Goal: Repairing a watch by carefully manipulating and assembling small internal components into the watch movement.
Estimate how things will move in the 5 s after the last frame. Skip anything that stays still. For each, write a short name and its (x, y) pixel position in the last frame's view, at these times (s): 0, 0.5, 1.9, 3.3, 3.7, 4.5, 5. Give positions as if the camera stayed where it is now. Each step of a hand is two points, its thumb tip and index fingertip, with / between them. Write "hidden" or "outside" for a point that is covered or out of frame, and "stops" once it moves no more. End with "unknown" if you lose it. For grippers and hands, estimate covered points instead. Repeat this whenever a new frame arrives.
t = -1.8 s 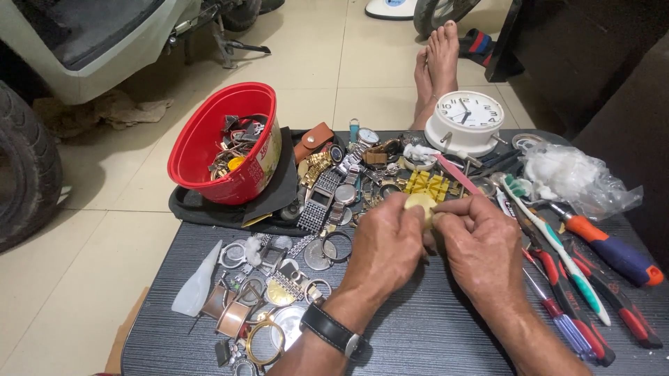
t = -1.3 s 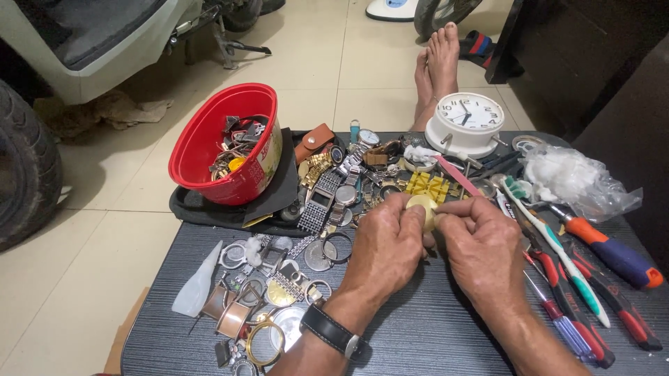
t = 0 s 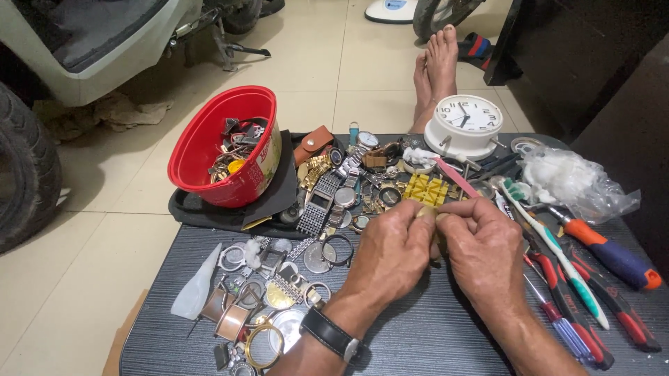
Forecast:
left hand: (429, 218)/(433, 233) (415, 213)/(423, 204) (409, 208)/(419, 203) (424, 216)/(429, 219) (425, 214)/(426, 233) stops

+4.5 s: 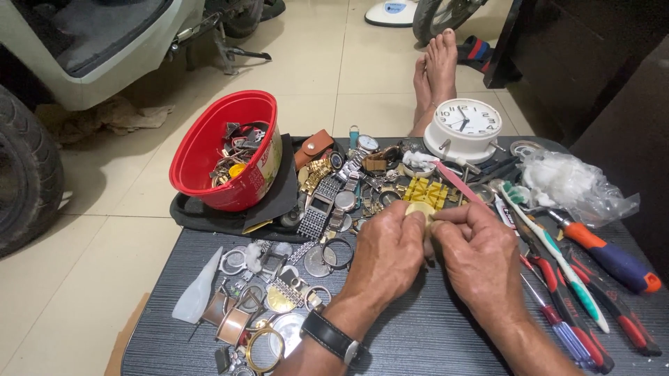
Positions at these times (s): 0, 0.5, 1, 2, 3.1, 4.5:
left hand: (416, 215)/(422, 231) (420, 217)/(423, 236) (412, 218)/(420, 208) (425, 224)/(431, 232) (423, 220)/(426, 237) (423, 221)/(427, 242)

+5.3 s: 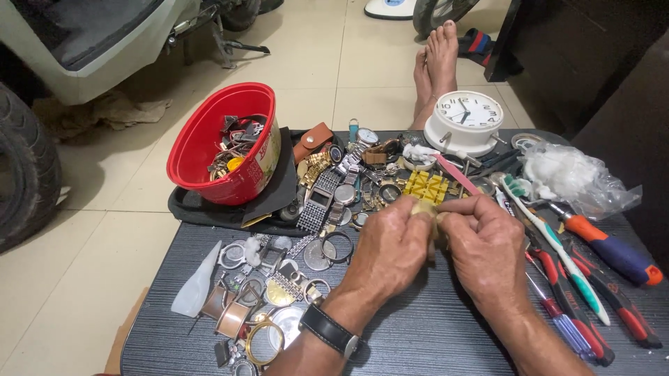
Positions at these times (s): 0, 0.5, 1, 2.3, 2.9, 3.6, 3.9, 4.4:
left hand: (422, 215)/(429, 227) (414, 213)/(428, 221) (415, 215)/(431, 220) (416, 216)/(428, 226) (408, 210)/(420, 208) (405, 213)/(412, 190) (412, 215)/(415, 196) (422, 223)/(428, 216)

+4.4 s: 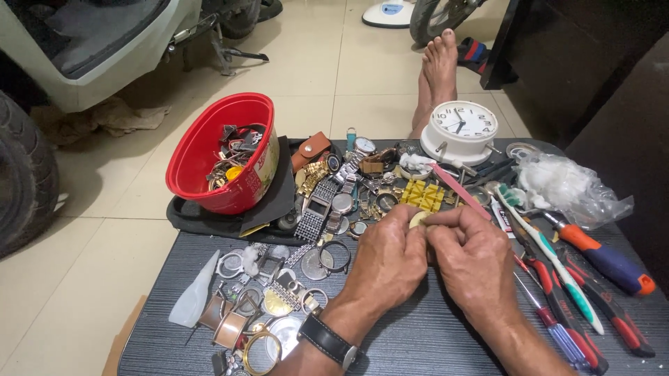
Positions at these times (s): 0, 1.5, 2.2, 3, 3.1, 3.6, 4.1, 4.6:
right hand: (435, 232)/(428, 227) (446, 228)/(439, 220) (440, 230)/(434, 224) (439, 230)/(432, 224) (440, 231)/(433, 222) (435, 231)/(428, 227) (439, 232)/(433, 226) (441, 233)/(433, 224)

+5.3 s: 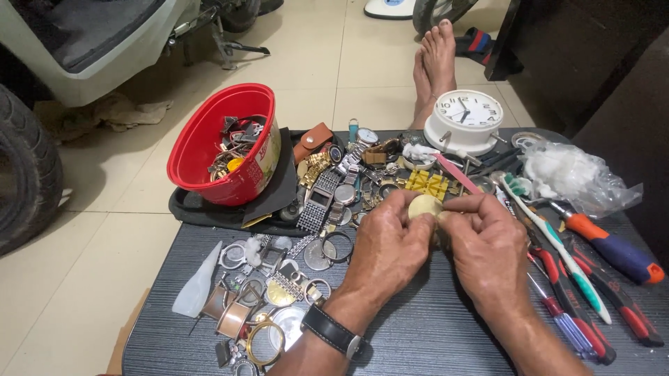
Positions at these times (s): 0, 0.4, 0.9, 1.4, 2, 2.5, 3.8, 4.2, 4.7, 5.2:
left hand: (426, 220)/(426, 200) (417, 208)/(416, 226) (416, 211)/(421, 219) (413, 216)/(422, 219) (410, 215)/(419, 207) (412, 216)/(422, 215) (410, 215)/(418, 206) (411, 217)/(419, 214) (417, 216)/(423, 218) (415, 216)/(425, 215)
right hand: (448, 219)/(446, 208) (445, 224)/(441, 219) (440, 228)/(435, 221) (439, 227)/(434, 222) (437, 229)/(433, 225) (436, 229)/(433, 225) (434, 232)/(429, 231) (439, 228)/(434, 222) stops

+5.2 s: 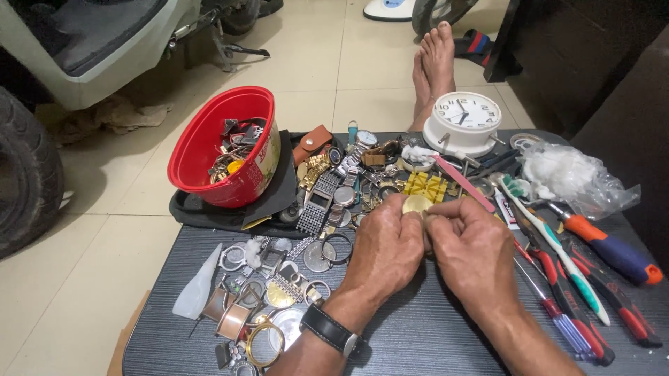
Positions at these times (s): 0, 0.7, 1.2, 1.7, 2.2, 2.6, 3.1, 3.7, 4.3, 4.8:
right hand: (437, 225)/(431, 219) (431, 234)/(424, 232) (429, 232)/(424, 230) (433, 232)/(427, 228) (431, 229)/(427, 226) (432, 224)/(429, 221) (430, 230)/(425, 227) (432, 222)/(429, 219) stops

